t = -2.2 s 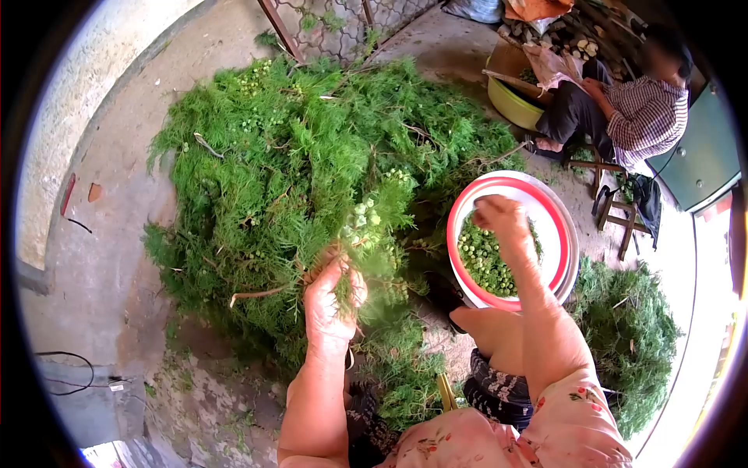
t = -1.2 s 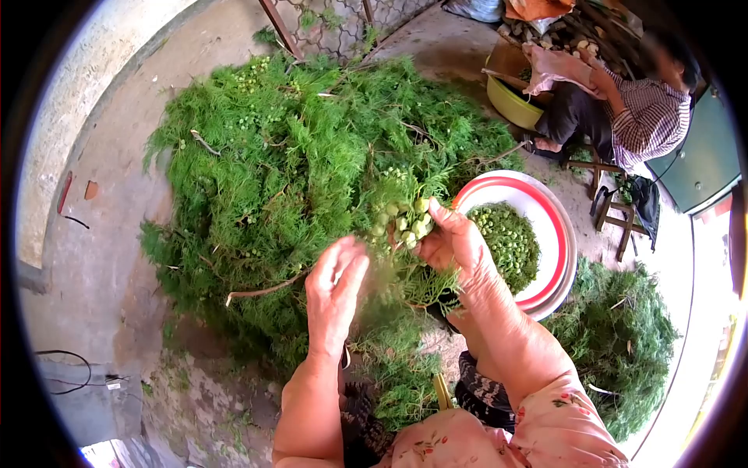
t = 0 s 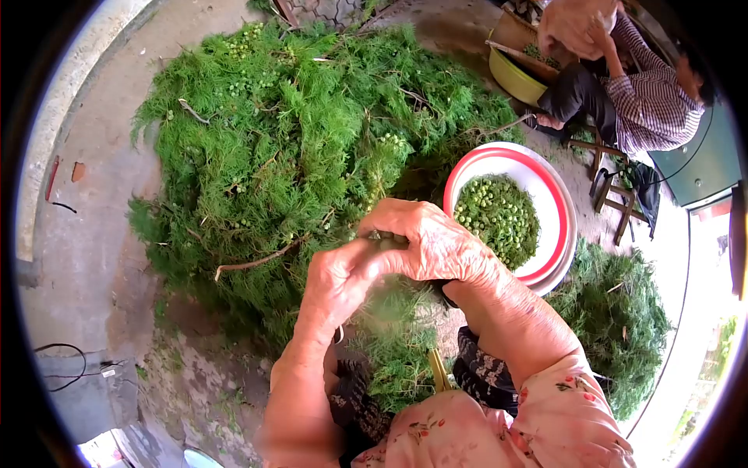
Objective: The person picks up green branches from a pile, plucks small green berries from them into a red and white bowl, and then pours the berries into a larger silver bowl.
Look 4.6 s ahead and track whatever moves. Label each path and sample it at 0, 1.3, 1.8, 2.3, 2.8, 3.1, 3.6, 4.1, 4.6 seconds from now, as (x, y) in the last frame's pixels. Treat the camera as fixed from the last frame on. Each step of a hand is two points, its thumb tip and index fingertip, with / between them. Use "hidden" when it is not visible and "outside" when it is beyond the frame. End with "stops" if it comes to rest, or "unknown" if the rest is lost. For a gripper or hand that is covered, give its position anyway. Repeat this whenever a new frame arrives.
green cypress sprig with berries: (386, 263) (445, 444) (441, 433) (453, 432) (456, 432) (452, 420) (452, 413) (450, 428) (446, 439)
left hand: (384, 261)/(381, 255) (435, 441)/(427, 450) (433, 426)/(426, 440) (448, 429)/(440, 438) (446, 433)/(438, 444) (437, 424)/(432, 437) (435, 419)/(431, 429) (433, 415)/(436, 414) (437, 421)/(440, 418)
right hand: (370, 272)/(370, 228) (445, 374)/(442, 400) (441, 384)/(433, 389) (437, 371)/(443, 373) (490, 312)/(485, 326) (554, 264)/(528, 265) (585, 249)/(570, 244) (457, 423)/(458, 398) (439, 415)/(438, 408)

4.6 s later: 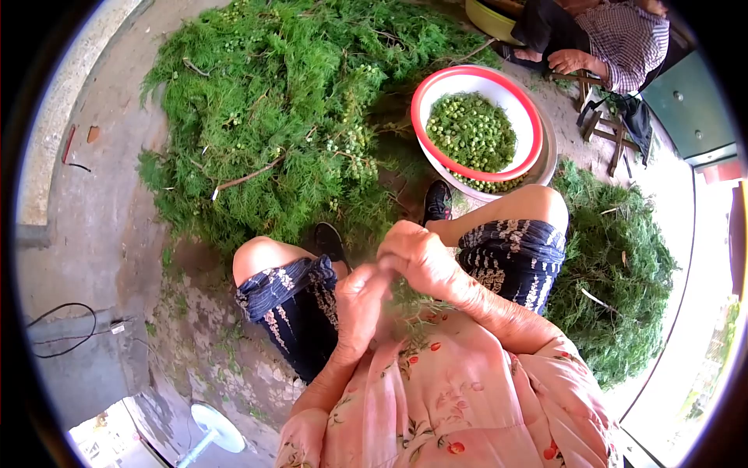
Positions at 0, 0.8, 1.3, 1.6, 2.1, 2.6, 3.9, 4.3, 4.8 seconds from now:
green cypress sprig with berries: (400, 298) (376, 261) (374, 237) (379, 233) (382, 231) (374, 227) (394, 258) (399, 287) (422, 302)
left hand: (389, 274)/(392, 273) (356, 256)/(362, 252) (374, 259)/(380, 262) (377, 258)/(382, 267) (379, 257)/(384, 264) (372, 253)/(378, 252) (390, 277)/(388, 295) (400, 318)/(393, 319) (416, 350)/(400, 348)
right hand: (387, 259)/(385, 251) (390, 253)/(382, 245) (381, 261)/(379, 260) (388, 261)/(386, 266) (447, 197)/(443, 197) (511, 121)/(505, 117) (392, 303)/(386, 277) (403, 342)/(425, 320) (430, 370)/(427, 346)

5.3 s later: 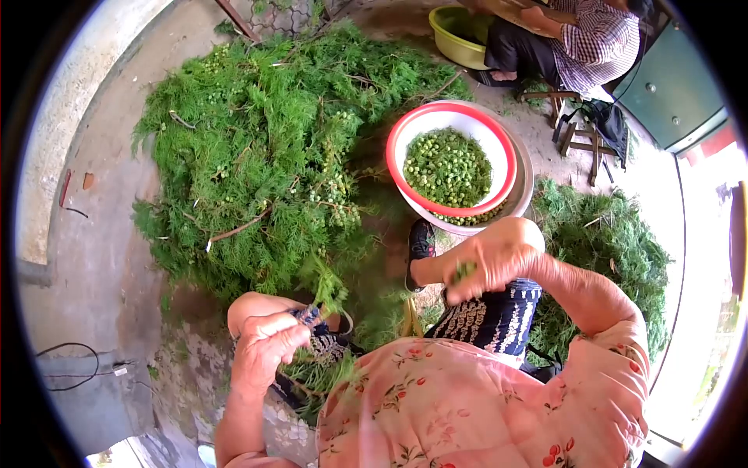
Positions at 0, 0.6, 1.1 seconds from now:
green cypress sprig with berries: (324, 292) (333, 243) (328, 247)
left hand: (308, 332)/(306, 341) (338, 276)/(346, 270) (337, 279)/(345, 269)
right hand: (457, 302)/(460, 297) (499, 132)/(498, 134) (503, 133)/(497, 128)

